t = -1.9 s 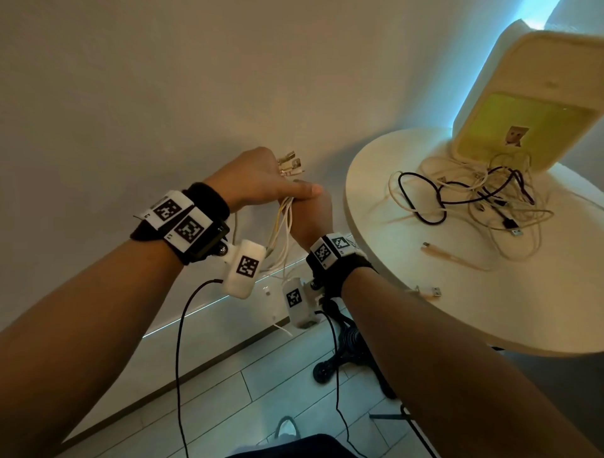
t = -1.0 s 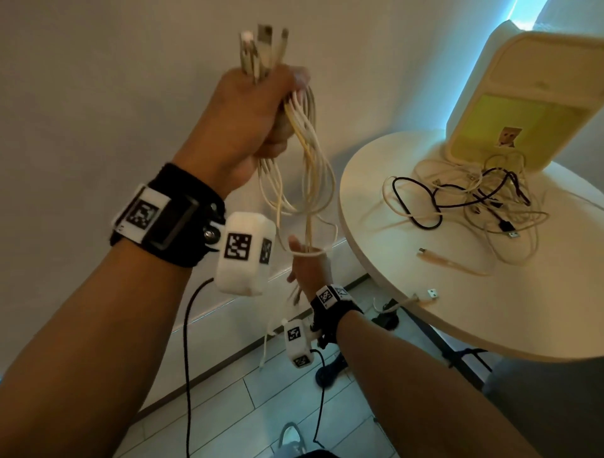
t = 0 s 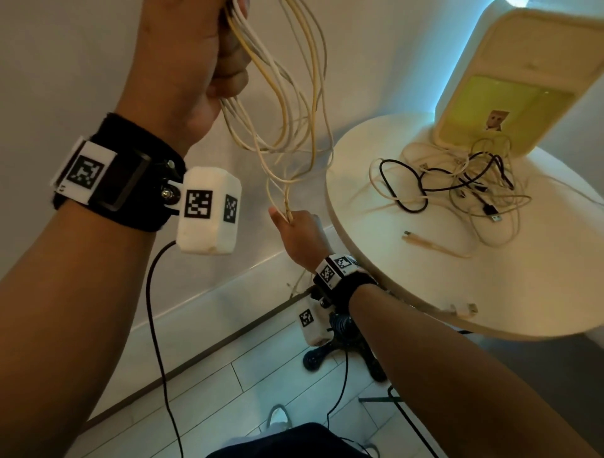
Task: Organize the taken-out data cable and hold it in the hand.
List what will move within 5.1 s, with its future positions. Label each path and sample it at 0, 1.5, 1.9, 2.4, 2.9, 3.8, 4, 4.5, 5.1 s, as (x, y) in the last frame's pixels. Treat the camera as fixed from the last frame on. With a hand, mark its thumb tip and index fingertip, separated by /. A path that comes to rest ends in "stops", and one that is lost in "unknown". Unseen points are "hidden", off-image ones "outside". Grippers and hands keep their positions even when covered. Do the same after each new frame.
bundle of white data cables: (279, 104) (349, 43) (256, 150) (223, 141) (235, 145) (259, 174) (268, 167) (251, 222) (250, 235)
left hand: outside/(213, 22) outside (253, 148)/(247, 167) (214, 66)/(206, 53) outside/(232, 53) (248, 45)/(240, 110) (233, 14)/(223, 82) (318, 168)/(295, 202) (289, 219)/(261, 233)
right hand: (271, 206)/(288, 238) (422, 53)/(431, 98) (297, 142)/(308, 171) (290, 218)/(292, 226) (274, 263)/(300, 243) (248, 179)/(264, 209) (257, 199)/(276, 241) (272, 216)/(273, 239) (270, 208)/(266, 222)

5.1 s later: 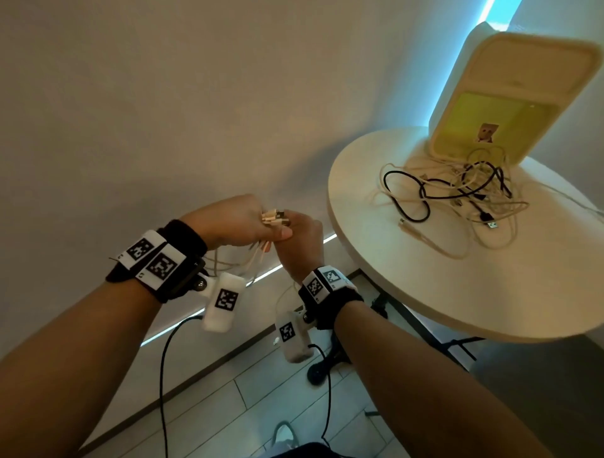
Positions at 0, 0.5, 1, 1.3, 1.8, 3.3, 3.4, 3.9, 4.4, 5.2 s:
bundle of white data cables: (255, 247) (272, 196) (268, 167) (268, 146) (273, 135) (281, 207) (275, 213) (333, 164) (351, 168) (394, 192)
single white data cable: (447, 254) (447, 254) (447, 254) (447, 254) (447, 254) (447, 254) (447, 254) (447, 254) (447, 254) (448, 162)
left hand: (293, 231)/(266, 245) (290, 158)/(272, 178) (281, 105)/(257, 133) (270, 73)/(250, 106) (267, 61)/(248, 96) (316, 153)/(298, 192) (325, 130)/(310, 177) (363, 54)/(314, 94) (378, 62)/(334, 93) (442, 106)/(414, 141)
right hand: (274, 221)/(269, 234) (271, 211)/(268, 236) (273, 236)/(289, 264) (274, 250)/(286, 276) (279, 257)/(289, 283) (294, 226)/(293, 195) (293, 218)/(304, 201) (312, 175)/(316, 200) (407, 154)/(413, 147) (444, 161)/(444, 165)

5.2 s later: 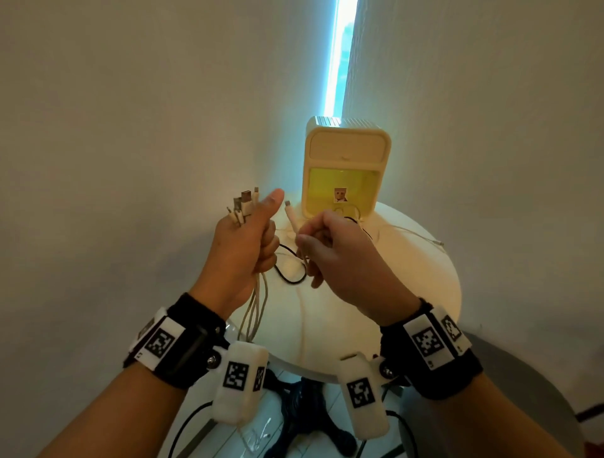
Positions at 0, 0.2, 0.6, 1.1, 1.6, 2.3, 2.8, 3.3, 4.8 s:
bundle of white data cables: (257, 279) (271, 279) (274, 285) (249, 244) (211, 253) (211, 256) (201, 263) (141, 278) (85, 289)
single white data cable: (300, 241) (293, 245) (295, 240) (268, 243) (283, 219) (279, 207) (242, 222) (173, 197) (159, 272)
left hand: (281, 196)/(262, 230) (315, 205)/(294, 237) (305, 188)/(293, 225) (246, 136)/(241, 192) (249, 158)/(213, 183) (269, 161)/(265, 195) (228, 172)/(207, 205) (152, 183)/(137, 218) (93, 194)/(56, 228)
right hand: (302, 237)/(304, 240) (297, 226)/(297, 228) (295, 223)/(296, 230) (269, 262)/(277, 259) (295, 188)/(283, 195) (272, 163)/(256, 173) (263, 199)/(261, 208) (204, 155)/(212, 191) (182, 342)/(171, 349)

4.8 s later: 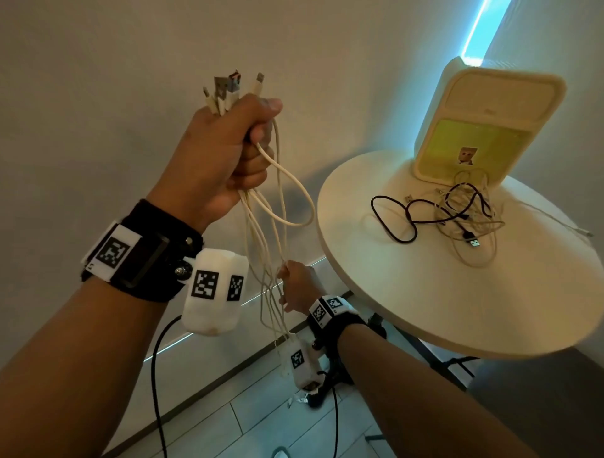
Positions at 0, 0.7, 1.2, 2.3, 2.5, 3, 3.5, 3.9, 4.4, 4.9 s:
bundle of white data cables: (255, 203) (251, 220) (255, 225) (300, 209) (299, 209) (292, 207) (274, 179) (287, 170) (332, 175) (371, 194)
single white data cable: (302, 203) (285, 235) (289, 209) hidden hidden hidden hidden hidden hidden hidden
left hand: (273, 110)/(246, 138) (277, 162)/(269, 186) (290, 146)/(295, 183) (322, 142)/(335, 145) (315, 141)/(328, 155) (311, 116)/(306, 136) (275, 92)/(243, 117) (302, 104)/(269, 132) (338, 104)/(309, 119) (353, 107)/(331, 118)
right hand: (287, 276)/(277, 279) (297, 291)/(289, 259) (286, 214)/(298, 189) (298, 86)/(277, 89) (278, 66)/(277, 44) (295, 107)/(287, 132) (277, 190)/(275, 234) (296, 170)/(297, 219) (341, 176)/(337, 218) (419, 214)/(421, 261)

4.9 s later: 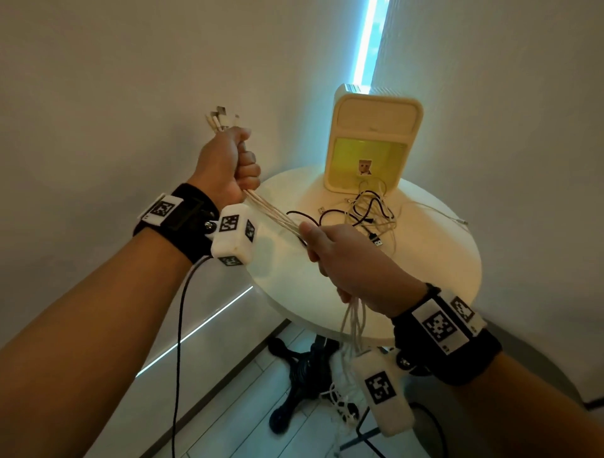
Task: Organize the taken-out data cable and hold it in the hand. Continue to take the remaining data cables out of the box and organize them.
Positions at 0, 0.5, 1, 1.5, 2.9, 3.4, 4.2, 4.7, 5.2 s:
bundle of white data cables: (269, 210) (281, 261) (304, 245) (293, 179) (242, 217) (285, 229) (313, 253) (305, 257) (308, 248)
black USB cable: (340, 214) (340, 214) (340, 214) (340, 214) (340, 214) (340, 214) (336, 226) (327, 205) (341, 225)
left hand: (248, 135)/(227, 147) (292, 153)/(268, 166) (346, 193)/(316, 221) (285, 117)/(268, 137) (203, 93)/(178, 109) (292, 140)/(270, 165) (320, 173)/(293, 194) (312, 180)/(296, 200) (337, 168)/(333, 186)
right hand: (305, 223)/(314, 262) (327, 231)/(340, 269) (345, 196)/(344, 233) (329, 233)/(332, 274) (294, 265)/(297, 285) (274, 225)/(274, 231) (369, 209)/(363, 213) (341, 197)/(336, 203) (368, 210)/(361, 215)

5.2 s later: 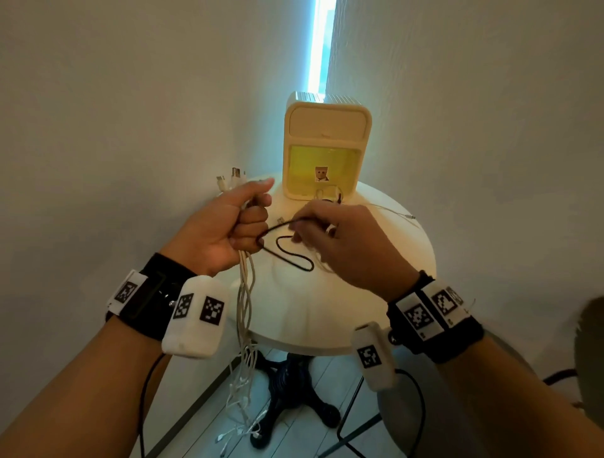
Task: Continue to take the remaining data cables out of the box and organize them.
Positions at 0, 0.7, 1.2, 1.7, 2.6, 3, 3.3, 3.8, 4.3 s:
bundle of white data cables: (245, 264) (268, 281) (261, 260) (260, 260) (263, 266) (246, 248) (236, 264) (236, 276) (224, 278)
black USB cable: (288, 236) (300, 219) (322, 236) (311, 257) (304, 249) (310, 266) (313, 270) (318, 275) (329, 262)
left hand: (271, 181)/(266, 200) (303, 214)/(303, 241) (261, 173)/(269, 197) (276, 171)/(279, 195) (273, 184)/(275, 204) (247, 171)/(237, 194) (246, 186)/(217, 204) (231, 183)/(218, 220) (233, 193)/(205, 212)
right hand: (303, 222)/(297, 228) (343, 202)/(319, 209) (340, 223)/(343, 227) (305, 222)/(309, 235) (282, 225)/(289, 221) (272, 252)/(285, 250) (315, 209)/(324, 212) (343, 167)/(344, 183) (387, 103)/(385, 129)

